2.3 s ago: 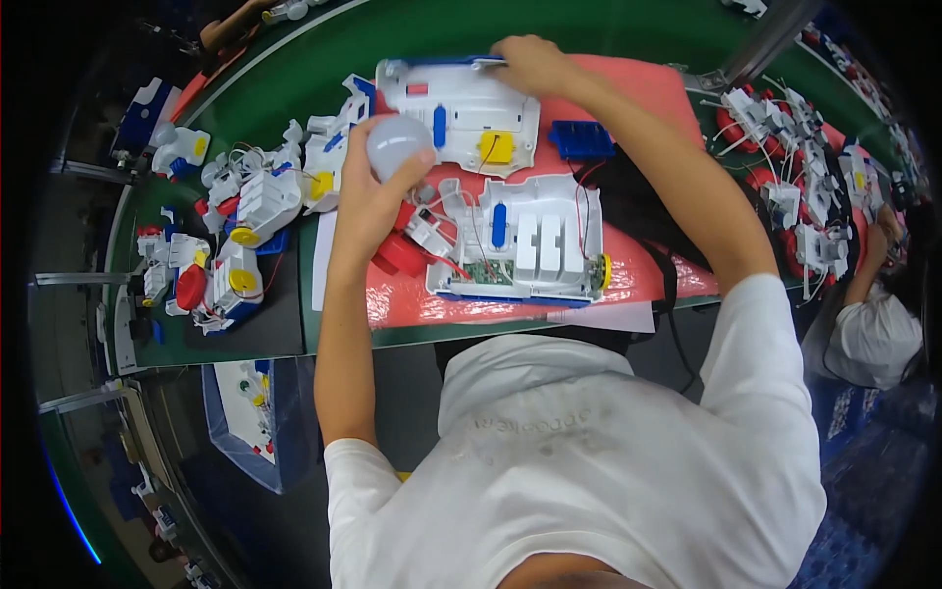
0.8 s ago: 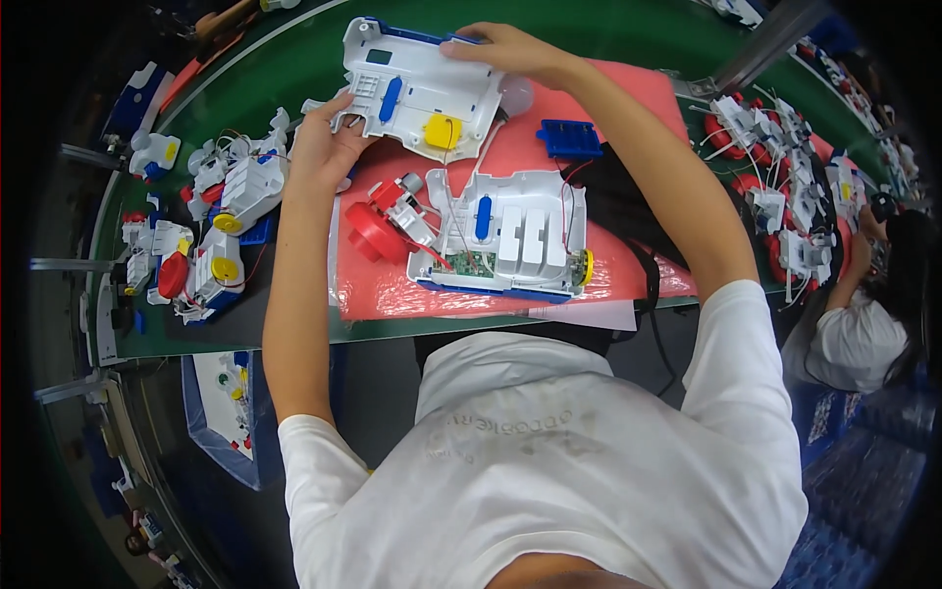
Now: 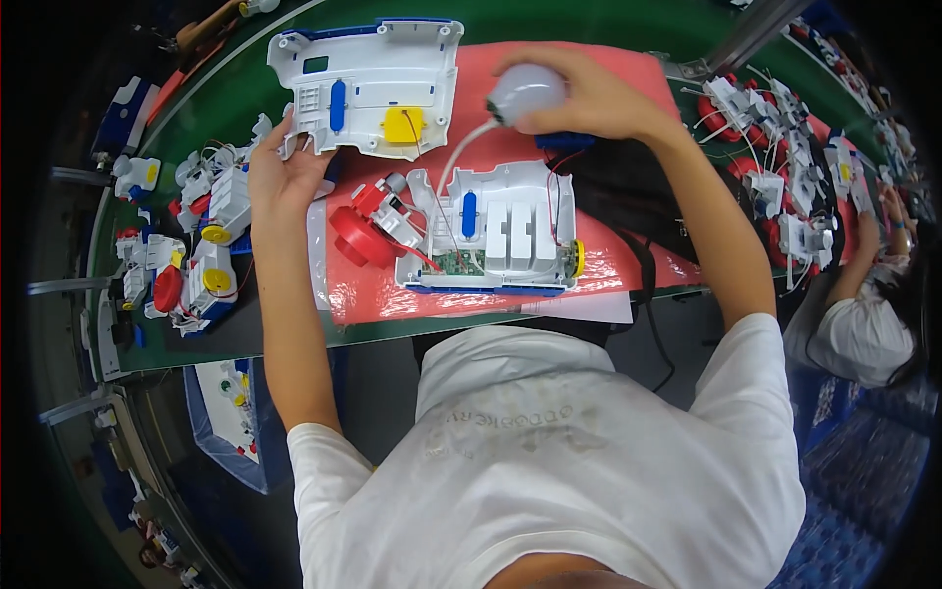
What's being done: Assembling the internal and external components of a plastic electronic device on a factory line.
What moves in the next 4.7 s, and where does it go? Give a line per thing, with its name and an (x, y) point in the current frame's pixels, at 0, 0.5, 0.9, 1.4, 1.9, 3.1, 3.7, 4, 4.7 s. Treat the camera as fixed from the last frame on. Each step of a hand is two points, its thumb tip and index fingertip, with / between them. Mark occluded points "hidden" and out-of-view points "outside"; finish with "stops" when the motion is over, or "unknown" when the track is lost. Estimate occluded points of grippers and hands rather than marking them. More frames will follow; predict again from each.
white and blue shell half with yellow speaker: (371, 85) (467, 87) (458, 98) (460, 107) (460, 107) (460, 107) (460, 107) (458, 105) (449, 39)
frosted light globe with circuit board: (528, 96) (597, 161) (600, 162) (599, 177) (611, 174) (605, 130) (586, 108) stops
blue battery holder: (565, 141) (565, 141) (565, 141) (556, 135) (587, 107) (611, 352) (571, 319) stops
white and blue main housing with circuit board: (493, 230) (493, 230) (493, 230) (493, 230) (493, 230) (493, 230) (493, 230) (493, 230) (496, 173)
left hand: (291, 116)/(301, 106) (391, 83)/(398, 84) (407, 103)/(403, 112) (469, 205)/(453, 148) (597, 205)/(592, 155) (602, 164)/(579, 116) (437, 202)/(382, 143) (424, 256)/(333, 219) (523, 238)/(522, 206)
right hand: (524, 128)/(499, 76) (610, 183)/(585, 135) (613, 185)/(587, 139) (565, 128)/(559, 103) (599, 96)/(592, 73) (628, 363)/(618, 319) (644, 377)/(640, 354) (499, 71)/(500, 53) outside/(529, 3)

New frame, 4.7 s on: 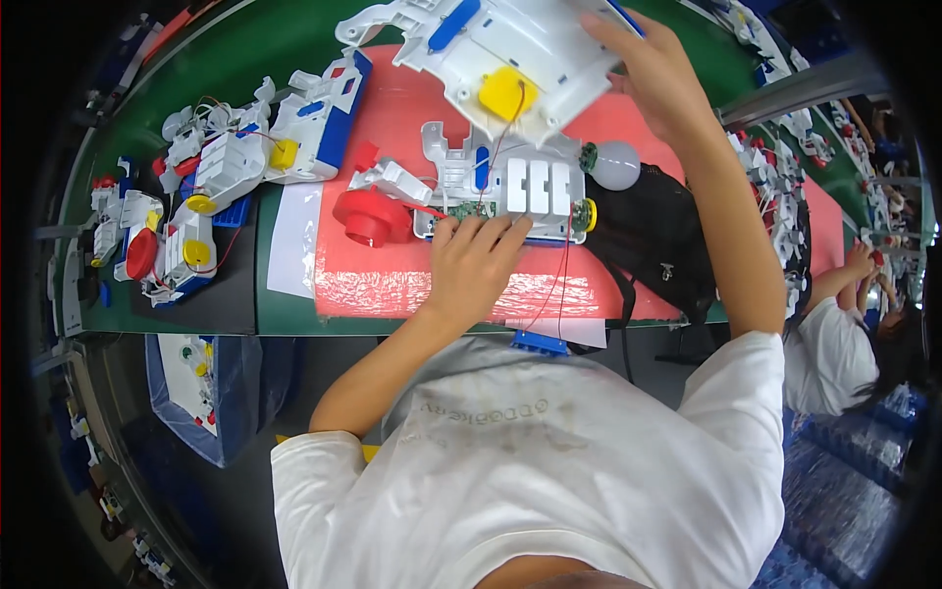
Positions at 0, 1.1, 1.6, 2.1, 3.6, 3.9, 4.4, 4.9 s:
white and blue shell half with yellow speaker: (500, 52) (486, 329) (464, 319) stops
white motor assembly with red nozzle: (380, 202) (380, 202) (382, 196) (402, 179) (394, 179) (392, 181) (391, 176) (406, 150)
left hand: (516, 254)/(523, 224) (439, 288)/(427, 268) (415, 215)/(346, 182) (427, 222)/(365, 135) (387, 205)/(360, 126) (383, 213)/(369, 131) (377, 195)/(369, 133) (388, 169)/(380, 120)
right hand: (589, 28)/(580, 29) (538, 330)/(540, 278) (542, 162)/(533, 145) (452, 168)/(416, 140) (461, 200)/(453, 168) (452, 143)/(418, 100) (487, 171)/(477, 163) (461, 192)/(466, 177)

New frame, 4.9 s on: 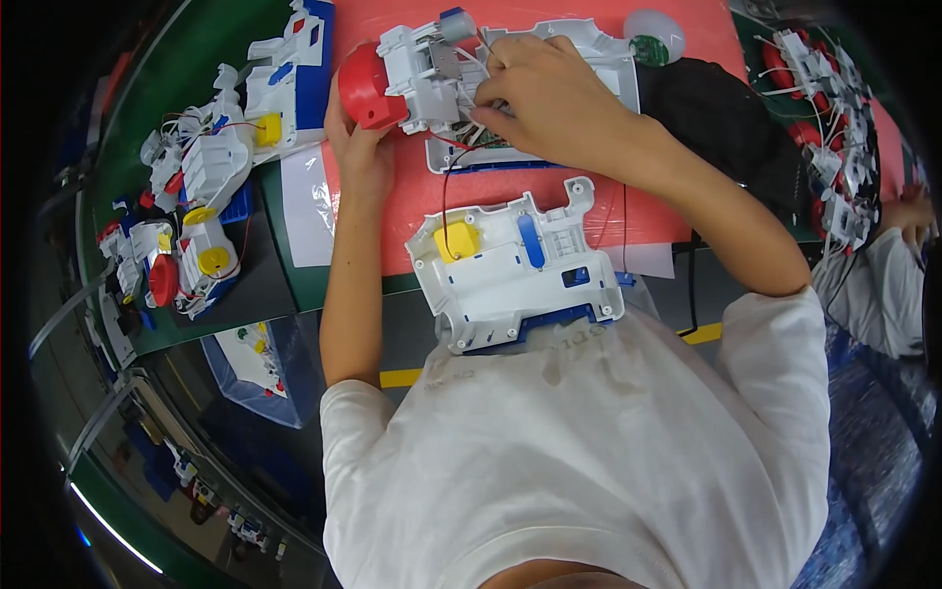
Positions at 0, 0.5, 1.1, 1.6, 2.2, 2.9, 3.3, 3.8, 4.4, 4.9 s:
white and blue main housing with circuit board: (548, 88) (548, 88) (548, 88) (548, 88) (548, 88) (548, 88) (555, 106) stops
white motor assembly with red nozzle: (405, 82) (408, 79) (420, 79) (429, 84) (430, 81) (437, 89) (444, 96) (455, 93) stops
left hand: (387, 112)/(364, 59) (386, 103)/(370, 62) (416, 99)/(364, 51) (434, 110)/(370, 54) (431, 104)/(374, 52) (447, 120)/(376, 49) (452, 140)/(394, 47) (447, 144)/(413, 53) (442, 143)/(402, 51) (459, 155)/(406, 53)
right hand: (484, 116)/(485, 97) (484, 100)/(475, 68) (488, 112)/(484, 87) (505, 149)/(492, 114) (525, 145)/(496, 127) (520, 150)/(511, 139) (514, 176)/(516, 158) (516, 172)/(526, 155) (525, 165)/(536, 159) (525, 163)/(529, 154)

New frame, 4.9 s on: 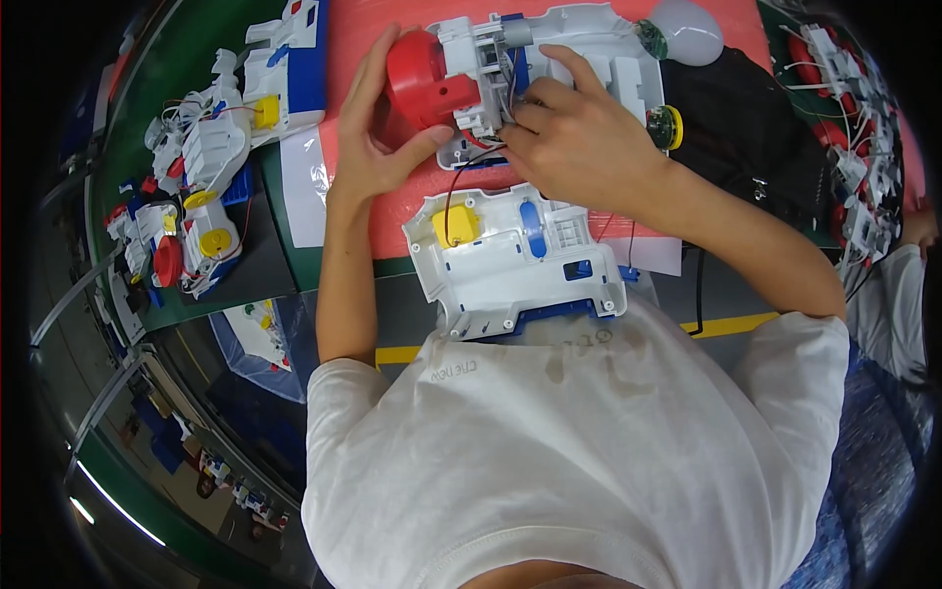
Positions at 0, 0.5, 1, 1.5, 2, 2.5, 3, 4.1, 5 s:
white and blue main housing with circuit board: (564, 87) (556, 89) (549, 79) (549, 87) (540, 81) (543, 79) (552, 82) (554, 89) (553, 79)
white motor assembly with red nozzle: (456, 78) (453, 78) (458, 80) (463, 107) (459, 99) (455, 96) (470, 86) (469, 87) (462, 105)
left hand: (457, 137)/(399, 33) (437, 129)/(404, 40) (415, 92)/(415, 46) (432, 154)/(419, 59) (425, 133)/(416, 60) (449, 73)/(446, 65) (448, 53)/(442, 56) (461, 60)/(459, 66) (421, 96)/(429, 73)
right hand: (528, 145)/(532, 135) (525, 146)/(528, 133) (528, 156)/(527, 140) (548, 177)/(536, 158) (543, 177)/(531, 156) (540, 164)/(531, 151) (543, 155)/(533, 136) (544, 148)/(538, 143) (546, 153)/(536, 143)

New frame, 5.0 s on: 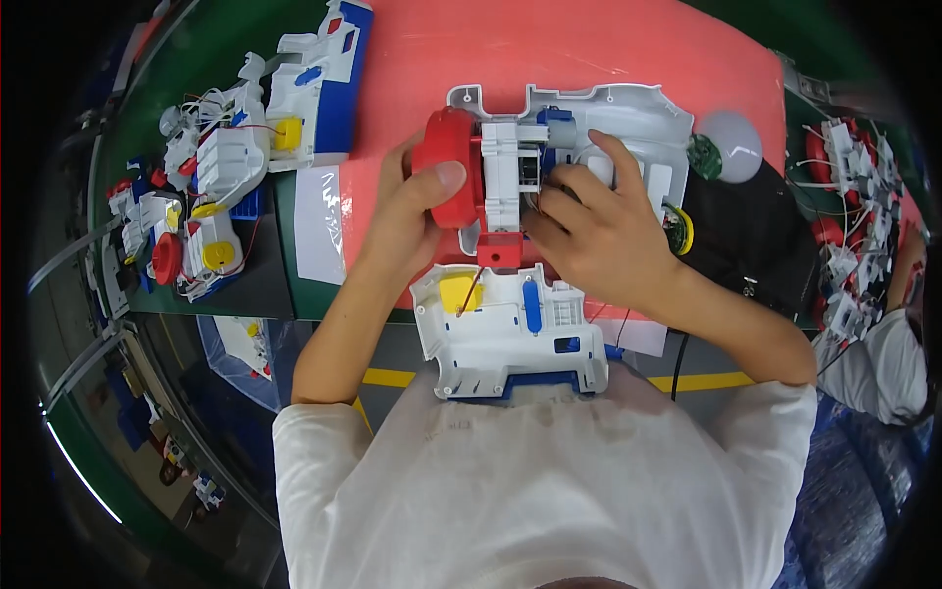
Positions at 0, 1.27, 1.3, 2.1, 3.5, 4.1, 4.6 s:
white and blue main housing with circuit board: (580, 169) (558, 166) (560, 163) (554, 151) (558, 152) stops
white motor assembly with red nozzle: (486, 174) (475, 137) (477, 137) (468, 132) (471, 133) (476, 131) (469, 134)
left hand: (449, 163)/(456, 129) (443, 103)/(453, 95) (444, 103)/(454, 95) (428, 95)/(443, 89) (438, 100)/(445, 87) (481, 106)/(459, 89) (490, 103)/(458, 74)
right hand: (557, 232)/(549, 221) (556, 164)/(535, 125) (555, 179)/(538, 145) (566, 217)/(563, 184) (597, 207)/(577, 145) (603, 190)/(568, 125) (588, 391)/(553, 360)

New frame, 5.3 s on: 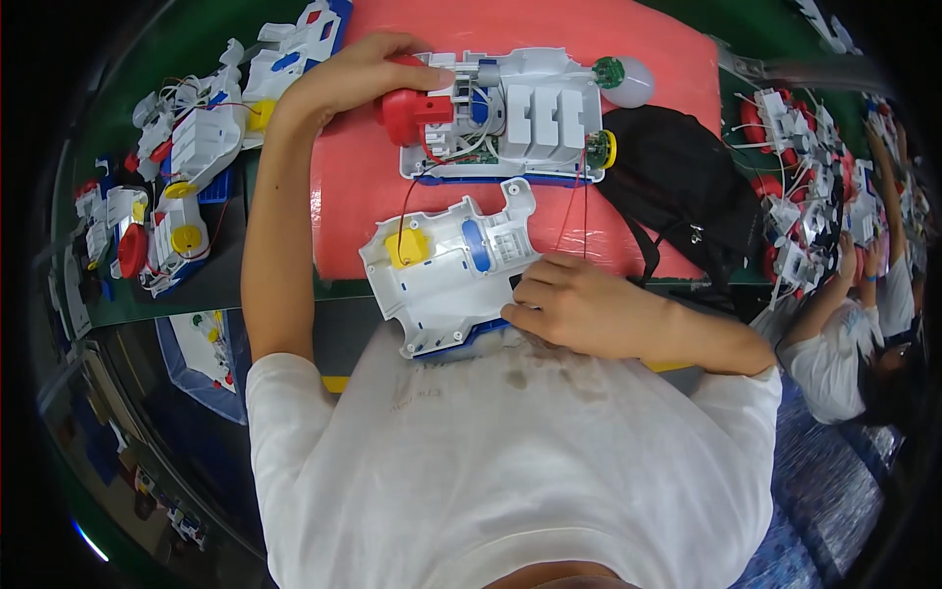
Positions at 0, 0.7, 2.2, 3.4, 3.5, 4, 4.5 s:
white motor assembly with red nozzle: (433, 102) (432, 107) (443, 100) (437, 100) (439, 98) (447, 102) (415, 127)
left hand: (446, 82)/(420, 48) (449, 93)/(424, 54) (446, 148)/(446, 92) (390, 125)/(365, 76) (387, 88)/(381, 80) (462, 125)/(411, 82) (420, 167)/(382, 109)
right hand: (540, 332)/(526, 312) (597, 145)/(628, 97) (493, 186)/(488, 144) (603, 131)/(601, 112) (620, 125)/(617, 113) (590, 135)/(582, 101) (590, 131)/(592, 89)

